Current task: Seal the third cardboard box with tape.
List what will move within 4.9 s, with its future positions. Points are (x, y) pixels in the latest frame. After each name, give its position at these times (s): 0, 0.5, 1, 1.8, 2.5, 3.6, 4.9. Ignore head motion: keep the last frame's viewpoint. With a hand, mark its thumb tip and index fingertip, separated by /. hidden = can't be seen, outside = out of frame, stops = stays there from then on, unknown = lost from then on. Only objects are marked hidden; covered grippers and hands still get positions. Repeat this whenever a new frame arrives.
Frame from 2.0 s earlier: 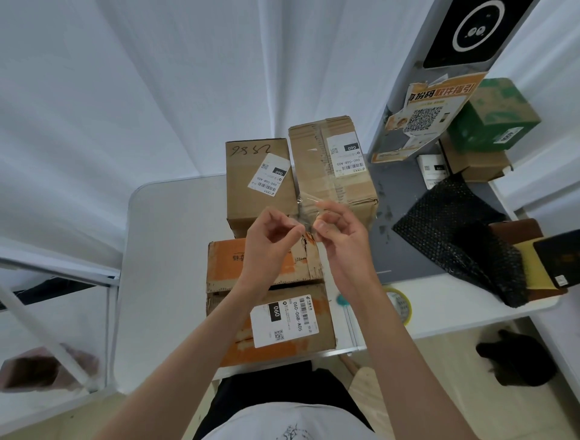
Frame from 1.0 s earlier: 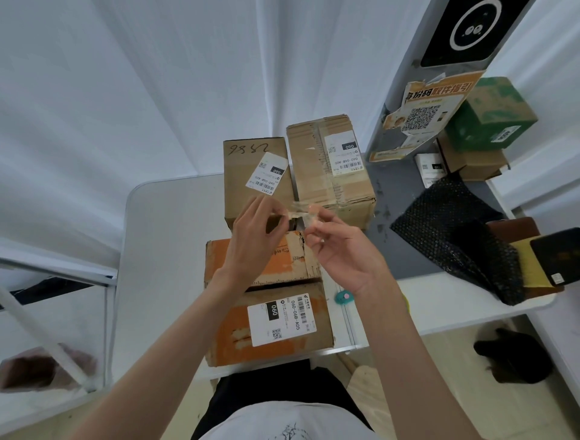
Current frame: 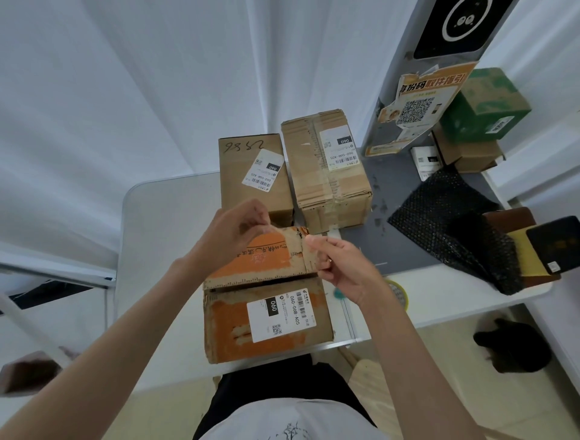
strip of clear tape: (290, 233) (285, 243) (292, 239) (305, 249) (306, 242) stops
left hand: (270, 226)/(267, 222) (266, 235)/(256, 235) (232, 200)/(269, 235) (291, 227)/(288, 228) (297, 218)/(292, 217) stops
right hand: (305, 241)/(307, 245) (302, 243)/(316, 245) (288, 252)/(297, 251) (316, 269)/(316, 264) (312, 261)/(326, 261) (307, 268)/(326, 264) (306, 270)/(326, 262)

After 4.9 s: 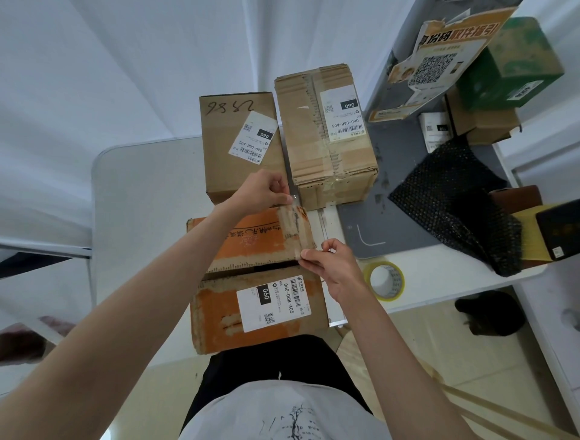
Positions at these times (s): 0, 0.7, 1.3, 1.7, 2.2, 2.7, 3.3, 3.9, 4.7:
left hand: (291, 201)/(284, 199) (291, 204)/(285, 201) (289, 204)/(284, 202) (289, 201)/(284, 200) (290, 196)/(283, 194) (298, 222)/(285, 196) (290, 194)/(288, 194) stops
right hand: (302, 257)/(324, 249) (301, 258)/(320, 249) (301, 257)/(314, 248) (299, 255)/(314, 238) (298, 247)/(299, 244) (296, 248)/(296, 248) (291, 249)/(294, 246) (293, 246)/(294, 244) (292, 237)/(304, 221)

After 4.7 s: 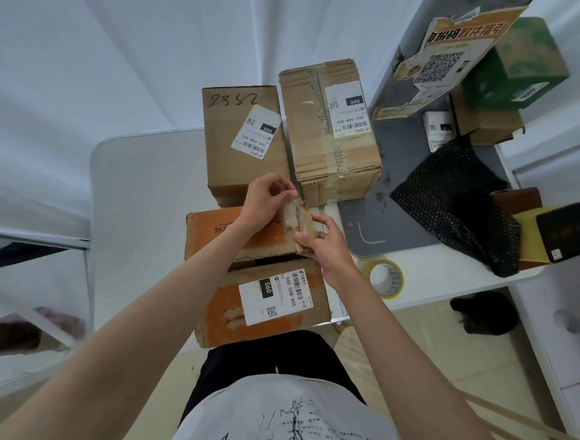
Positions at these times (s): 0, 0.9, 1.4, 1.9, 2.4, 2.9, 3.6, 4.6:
left hand: (294, 193)/(292, 193) (293, 194)/(292, 194) (297, 196)/(294, 196) (297, 197)/(294, 197) (297, 195)/(295, 194) (298, 195)/(296, 194) (297, 193)/(293, 192) (295, 208)/(301, 198)
right hand: (295, 234)/(307, 217) (296, 229)/(303, 205) (297, 231)/(300, 214) (295, 221)/(294, 225) (298, 208)/(292, 217) (297, 211)/(293, 218) (311, 199)/(308, 194) (293, 213)/(305, 201)

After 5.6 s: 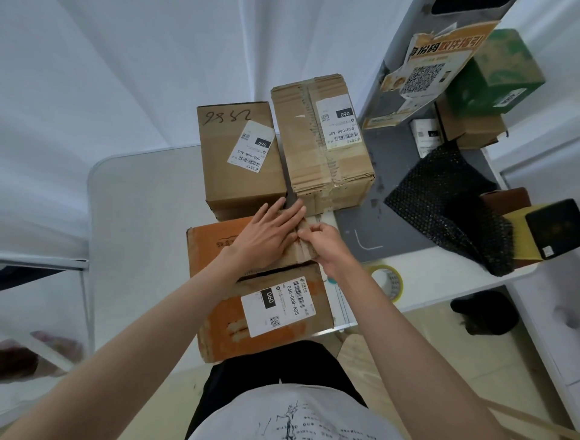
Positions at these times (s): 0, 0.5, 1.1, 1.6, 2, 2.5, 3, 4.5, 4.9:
yellow tape roll: (383, 282) (383, 286) (388, 272) (333, 266) (292, 267) (292, 271) (303, 277) (304, 271) (280, 311)
left hand: (295, 231)/(301, 204) (298, 238)/(304, 210) (331, 234)/(338, 206) (315, 225)/(316, 218) (264, 229)/(268, 219) (262, 231)/(261, 225) (267, 248)/(263, 242) (269, 236)/(267, 239) (222, 234)/(220, 241)
right hand: (299, 229)/(300, 230) (376, 271)/(375, 267) (381, 285)/(379, 280) (323, 268)/(327, 269) (286, 271)/(293, 272) (279, 275)/(290, 277) (288, 282)/(296, 286) (289, 273)/(288, 258) (268, 278)/(294, 281)

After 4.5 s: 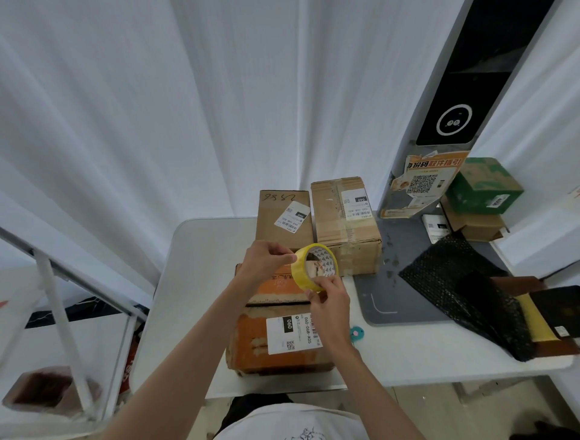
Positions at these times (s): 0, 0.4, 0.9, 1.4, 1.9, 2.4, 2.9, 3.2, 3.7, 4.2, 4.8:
yellow tape roll: (314, 268) (297, 288) (277, 287) (274, 293) (270, 301) (267, 303) (268, 303) (269, 301) (273, 301) (310, 296) (309, 299)
left hand: (296, 254)/(294, 257) (265, 250)/(264, 254) (238, 285)/(237, 285) (219, 296)/(219, 297) (219, 309)/(220, 310) (229, 315)/(230, 317) (234, 314)/(231, 308) (226, 309)/(228, 299) (255, 326)/(240, 293) (256, 327)/(240, 295) (268, 334)/(259, 304)
right hand: (307, 290)/(307, 278) (291, 283)/(309, 290) (287, 295)/(281, 277) (277, 292)/(270, 277) (281, 300)/(269, 291) (278, 297)/(266, 289) (277, 300)/(265, 287) (276, 308)/(272, 288) (286, 302)/(282, 295) (315, 291)/(320, 280) (315, 295)/(321, 286)

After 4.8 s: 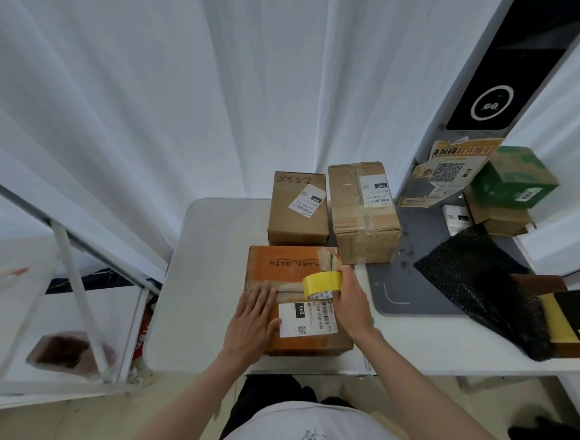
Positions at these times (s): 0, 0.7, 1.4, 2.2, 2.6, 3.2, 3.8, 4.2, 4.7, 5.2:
orange cardboard box: (296, 299) (295, 299) (294, 299) (295, 299) (297, 297) (298, 296) (297, 297) (286, 296) (279, 293) (278, 293)
yellow tape roll: (323, 286) (320, 283) (317, 285) (315, 287) (365, 281) (365, 281) (366, 284) (356, 288) (361, 299) (344, 307)
left hand: (280, 317)/(272, 287) (290, 313)/(273, 283) (304, 320)/(286, 283) (315, 323)/(294, 283) (319, 322)/(297, 283) (327, 321)/(303, 281) (362, 315)/(331, 267) (345, 315)/(323, 269) (335, 314)/(320, 271) (333, 312)/(320, 272)
right hand: (329, 282)/(335, 273) (332, 287)/(334, 269) (325, 279)/(331, 265) (326, 282)/(322, 275) (381, 284)/(380, 273) (379, 286)/(377, 274) (355, 291)/(359, 287) (348, 299)/(348, 294) (359, 305)/(359, 298) (346, 319)/(347, 310)

